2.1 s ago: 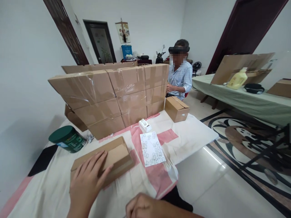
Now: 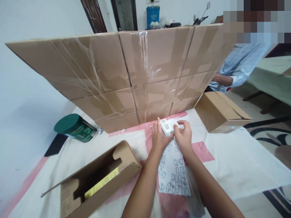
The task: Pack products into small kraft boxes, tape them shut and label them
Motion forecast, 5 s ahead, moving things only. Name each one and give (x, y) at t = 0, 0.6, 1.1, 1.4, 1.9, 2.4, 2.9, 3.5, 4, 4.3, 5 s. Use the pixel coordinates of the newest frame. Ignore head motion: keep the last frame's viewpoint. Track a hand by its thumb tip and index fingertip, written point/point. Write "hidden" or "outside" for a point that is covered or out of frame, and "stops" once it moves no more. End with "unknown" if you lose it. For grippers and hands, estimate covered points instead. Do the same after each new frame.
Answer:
small kraft box: (98, 180) (98, 180) (98, 180) (98, 180) (98, 180) (98, 180) (98, 180) (98, 180) (89, 188) (92, 184) (93, 184)
left hand: (174, 133)/(158, 118) (172, 133)/(160, 118) (173, 133)/(161, 118) (174, 133)/(162, 119) (172, 135)/(162, 119) (171, 138)/(163, 121) (167, 137)/(164, 122) outside (65, 206)/(71, 205) (78, 190)/(82, 184) (85, 191)/(82, 177)
right hand: (176, 125)/(177, 123) (170, 132)/(176, 128) (171, 131)/(176, 128) (173, 131)/(178, 129) (173, 138)/(176, 139) (171, 137)/(176, 141) (174, 138)/(177, 141) (163, 169)/(175, 140) (92, 180)/(96, 157) (94, 187)/(97, 162) (93, 189)/(95, 164)

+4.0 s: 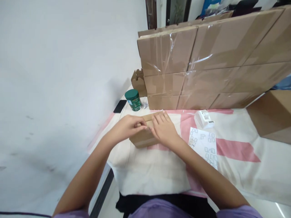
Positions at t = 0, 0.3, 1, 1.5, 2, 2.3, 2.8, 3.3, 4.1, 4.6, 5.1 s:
small kraft box: (146, 132) (147, 131) (148, 132) (147, 132) (147, 132) (147, 132) (146, 133) (151, 128) (149, 124) stops
white label sheet: (204, 147) (204, 147) (204, 147) (204, 147) (204, 147) (204, 147) (204, 147) (204, 147) (197, 152) (195, 157) (195, 159)
left hand: (146, 127)/(146, 130) (148, 126)/(147, 126) (149, 129)/(146, 123) (149, 128)/(141, 126) (150, 128)/(148, 120) (149, 118)/(149, 118) (150, 120)/(148, 119) (151, 112)/(150, 114) (198, 141)/(197, 138) (198, 142)/(201, 140) (196, 140)/(199, 142)
right hand: (150, 127)/(152, 117) (151, 131)/(152, 119) (152, 131)/(152, 120) (151, 130)/(152, 118) (150, 130)/(151, 118) (151, 131)/(148, 124) (149, 140)/(147, 128) (187, 153)/(181, 141) (206, 140)/(207, 133) (201, 141)/(202, 145) (201, 142)/(201, 147)

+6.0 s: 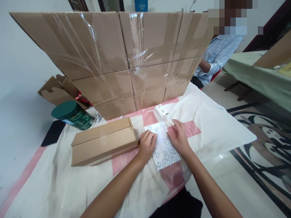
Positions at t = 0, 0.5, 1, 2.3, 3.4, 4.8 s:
small kraft box: (105, 142) (105, 142) (106, 141) (113, 138) (112, 144) (231, 82)
left hand: (156, 135)/(157, 139) (168, 165)/(160, 166) (62, 164)/(69, 160) (78, 153)/(83, 139) (79, 152)/(83, 142) (79, 151)/(91, 149)
right hand: (167, 133)/(169, 124) (161, 129)/(161, 129) (139, 134)/(136, 132) (139, 134)/(137, 133) (136, 137)/(138, 140) (222, 99)/(261, 93)

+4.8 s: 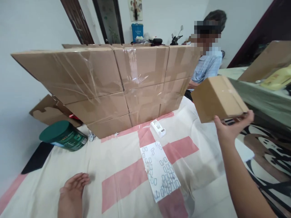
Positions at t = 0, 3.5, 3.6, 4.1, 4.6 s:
small kraft box: (219, 99) (188, 100) stops
small kraft box: hidden (116, 180) (118, 171) (112, 185) (116, 180)
red snack packet: (74, 117) outside (135, 190) (98, 191) (98, 191)
left hand: (64, 182)/(79, 176) (62, 212)/(68, 169) (75, 217)/(65, 172) (99, 205)/(65, 184) (76, 197)/(73, 169)
right hand: (213, 115)/(247, 110) outside (128, 206)/(130, 180) (127, 167)/(117, 162) (139, 165)/(140, 153)

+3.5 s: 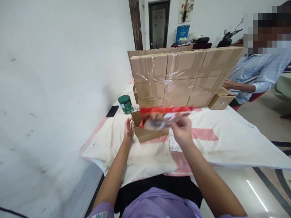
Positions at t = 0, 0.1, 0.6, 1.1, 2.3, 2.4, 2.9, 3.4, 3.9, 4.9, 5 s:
small kraft box: (150, 131) (152, 126) (152, 124) (154, 124) (152, 124) (153, 124) (153, 124) stops
red snack packet: (164, 117) (175, 100) (150, 117) (150, 117) hidden hidden hidden hidden hidden hidden hidden
left hand: (130, 128)/(129, 117) (134, 132)/(128, 117) (142, 134)/(131, 119) (138, 122)/(135, 113) (165, 128)/(161, 119) (166, 128)/(162, 118) (165, 129)/(162, 118) (163, 129)/(160, 118) stops
right hand: (166, 120)/(164, 119) (171, 106)/(171, 105) (164, 113)/(159, 110) (168, 121)/(169, 118) (187, 114)/(186, 115) (187, 114)/(186, 115) (186, 109)/(184, 114) (183, 112)/(184, 114) (181, 114)/(183, 116) (184, 115)/(186, 116) (184, 115)/(187, 116)

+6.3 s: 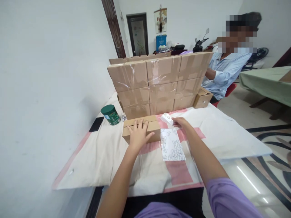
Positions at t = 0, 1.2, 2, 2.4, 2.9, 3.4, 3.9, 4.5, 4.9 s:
small kraft box: (141, 130) (142, 131) (142, 128) (142, 128) (141, 127) stops
left hand: (152, 132)/(147, 121) (152, 131)/(147, 121) (153, 129)/(148, 119) (153, 129)/(148, 119) (154, 127)/(148, 118) (154, 127)/(148, 118) (156, 127)/(151, 116) (141, 129)/(140, 131) (138, 116)/(138, 120)
right hand: (171, 118)/(172, 119) (171, 118)/(171, 120) (171, 118)/(171, 120) (171, 119)/(172, 121) (171, 119)/(174, 121) (174, 116)/(175, 122) (166, 120)/(163, 127) (153, 116)/(153, 111) (144, 121)/(144, 116)

